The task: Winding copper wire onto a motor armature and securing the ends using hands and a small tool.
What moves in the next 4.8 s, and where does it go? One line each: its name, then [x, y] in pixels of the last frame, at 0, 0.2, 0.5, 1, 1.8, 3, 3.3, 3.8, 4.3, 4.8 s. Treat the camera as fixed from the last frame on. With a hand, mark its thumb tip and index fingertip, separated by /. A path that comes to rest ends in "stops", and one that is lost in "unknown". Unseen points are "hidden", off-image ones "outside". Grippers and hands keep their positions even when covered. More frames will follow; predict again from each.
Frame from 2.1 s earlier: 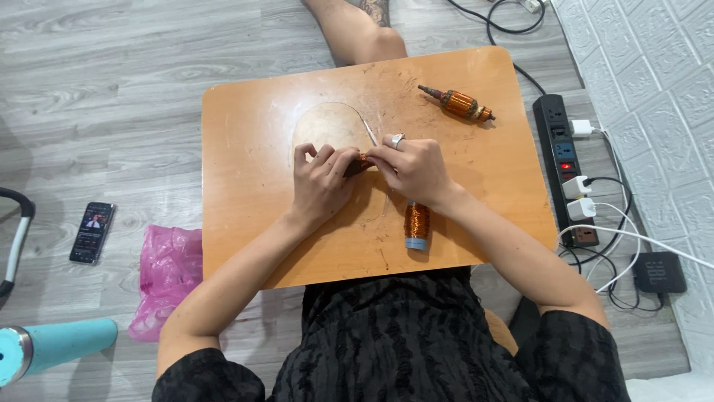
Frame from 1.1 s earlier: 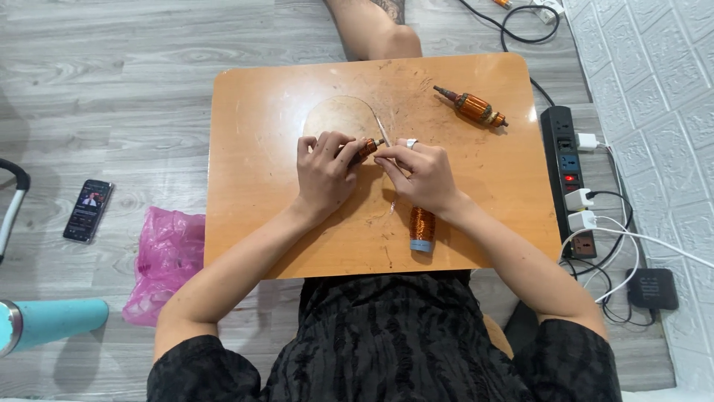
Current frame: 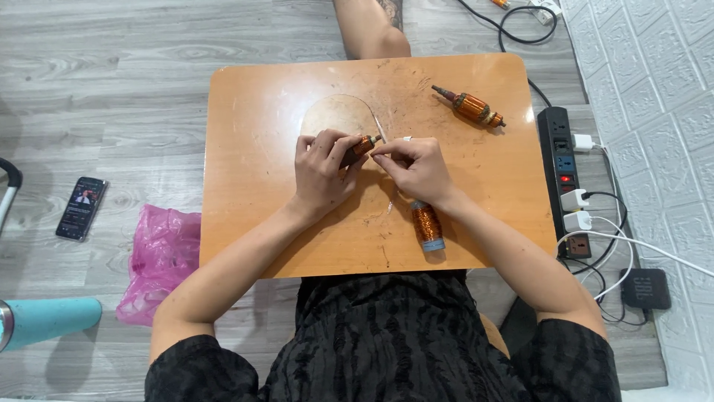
copper-wound motor armature: [354, 153] [354, 154] [356, 156] [357, 159] [361, 168] [349, 150] [356, 155] [365, 166] [358, 155] [355, 153]
left hand: [365, 153]/[361, 138] [368, 156]/[362, 140] [369, 158]/[362, 141] [369, 161]/[363, 144] [372, 168]/[371, 156] [360, 151]/[353, 143] [367, 155]/[357, 147] [368, 161]/[368, 162] [363, 148]/[366, 148] [362, 152]/[358, 144]
right hand: [376, 158]/[372, 157] [376, 157]/[373, 152] [376, 159]/[374, 157] [375, 163]/[373, 159] [371, 151]/[374, 148] [376, 165]/[376, 164] [380, 156]/[379, 158] [382, 145]/[381, 146] [380, 152]/[379, 153] [378, 161]/[375, 161]

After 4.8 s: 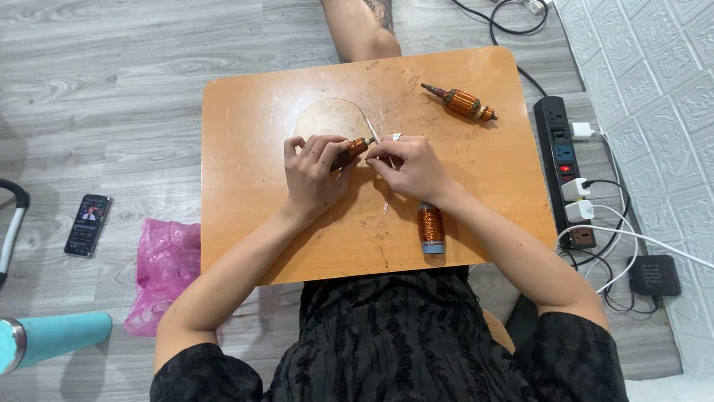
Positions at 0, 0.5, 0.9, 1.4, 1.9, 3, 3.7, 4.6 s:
copper-wound motor armature: [347, 155] [354, 165] [359, 170] [357, 163] [351, 157] [344, 151] [344, 152] [357, 169]
copper wire spool with blue-grey ends: [431, 228] [431, 228] [418, 208] [414, 201] stops
left hand: [355, 154]/[349, 146] [360, 163]/[356, 159] [359, 163]/[365, 162] [355, 153]/[361, 156] [351, 148]/[356, 147] [354, 152]/[349, 136] [360, 153]/[350, 138] [364, 166]/[367, 158]
right hand: [370, 162]/[368, 162] [375, 156]/[371, 156] [372, 147]/[373, 148] [376, 148]/[375, 150] [373, 156]/[370, 157] [371, 161]/[367, 161] [373, 160]/[370, 160] [376, 149]/[374, 148]

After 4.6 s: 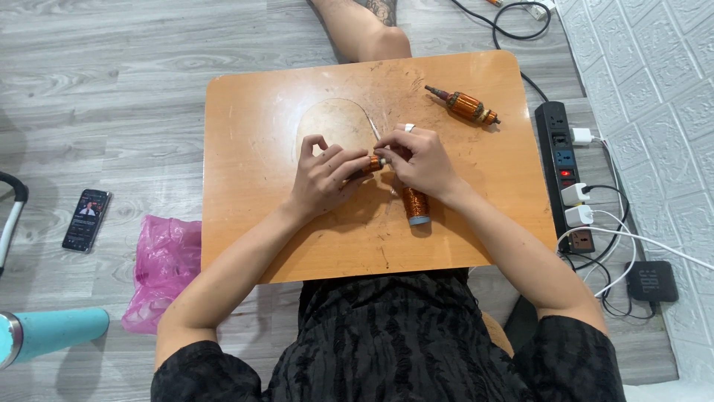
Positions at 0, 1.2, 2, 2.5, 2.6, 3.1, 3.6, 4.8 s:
copper-wound motor armature: [359, 168] [355, 156] stops
left hand: [367, 165]/[370, 157] [358, 146]/[359, 150] [355, 144]/[357, 149] [352, 142]/[355, 148] [354, 143]/[356, 146] [356, 150]/[356, 141] [360, 154]/[352, 140] [367, 158]/[357, 137]
right hand: [380, 148]/[377, 147] [377, 155]/[373, 156] [378, 154]/[377, 156] [374, 159]/[372, 160] [375, 159]/[371, 160] [374, 159]/[370, 161] [374, 159]/[372, 162] [376, 155]/[374, 154]

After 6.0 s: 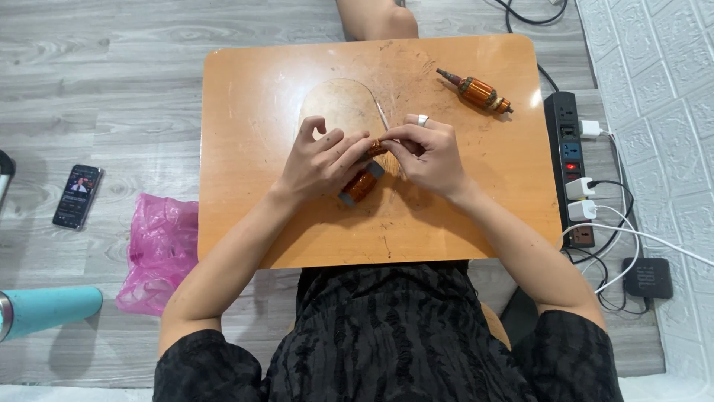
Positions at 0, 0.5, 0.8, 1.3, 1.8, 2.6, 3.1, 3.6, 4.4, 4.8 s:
copper-wound motor armature: [361, 153] [362, 144] [360, 140] [365, 151] [366, 153] [360, 136] [364, 153] [361, 146] stops
left hand: [368, 150]/[372, 133] [366, 141]/[367, 125] [364, 141]/[363, 118] [375, 153]/[374, 134] [364, 143]/[372, 144] [362, 135]/[363, 119] [373, 152]/[372, 139] [354, 137]/[366, 137] [363, 137]/[364, 122] [366, 141]/[364, 125]

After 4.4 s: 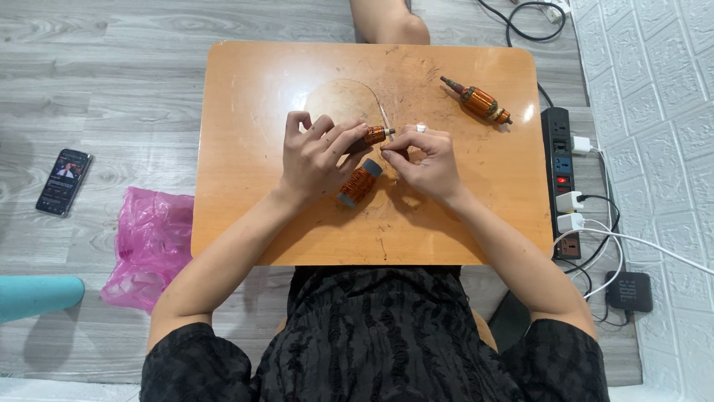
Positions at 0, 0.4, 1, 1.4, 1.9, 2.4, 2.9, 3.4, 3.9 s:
copper-wound motor armature: [361, 141] [362, 141] [365, 161] [362, 157] [365, 160] [365, 159] [365, 162] [361, 152] [363, 146]
left hand: [364, 137]/[366, 123] [366, 141]/[366, 126] [373, 159]/[373, 150] [366, 150]/[376, 153] [361, 152]/[371, 160] [376, 164]/[373, 156] [373, 164]/[372, 159] [373, 153]/[370, 135] [371, 145]/[370, 127]

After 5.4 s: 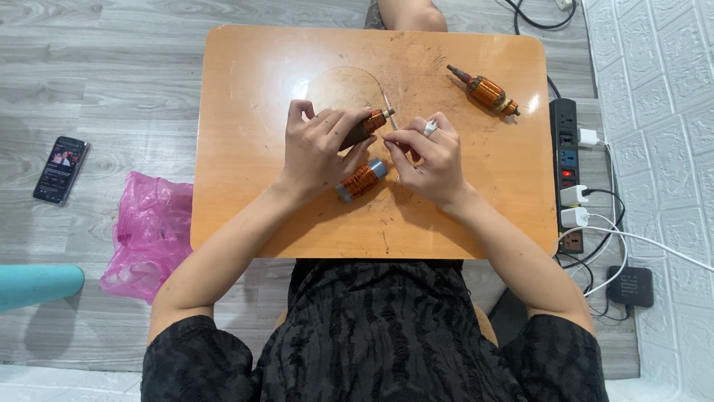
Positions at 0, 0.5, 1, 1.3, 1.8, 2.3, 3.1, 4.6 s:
left hand: [370, 133]/[370, 108] [375, 134]/[371, 110] [373, 133]/[371, 109] [376, 137]/[371, 109] [379, 140]/[373, 112] [380, 146]/[377, 119] [380, 146]/[380, 124] [375, 137]/[373, 123]

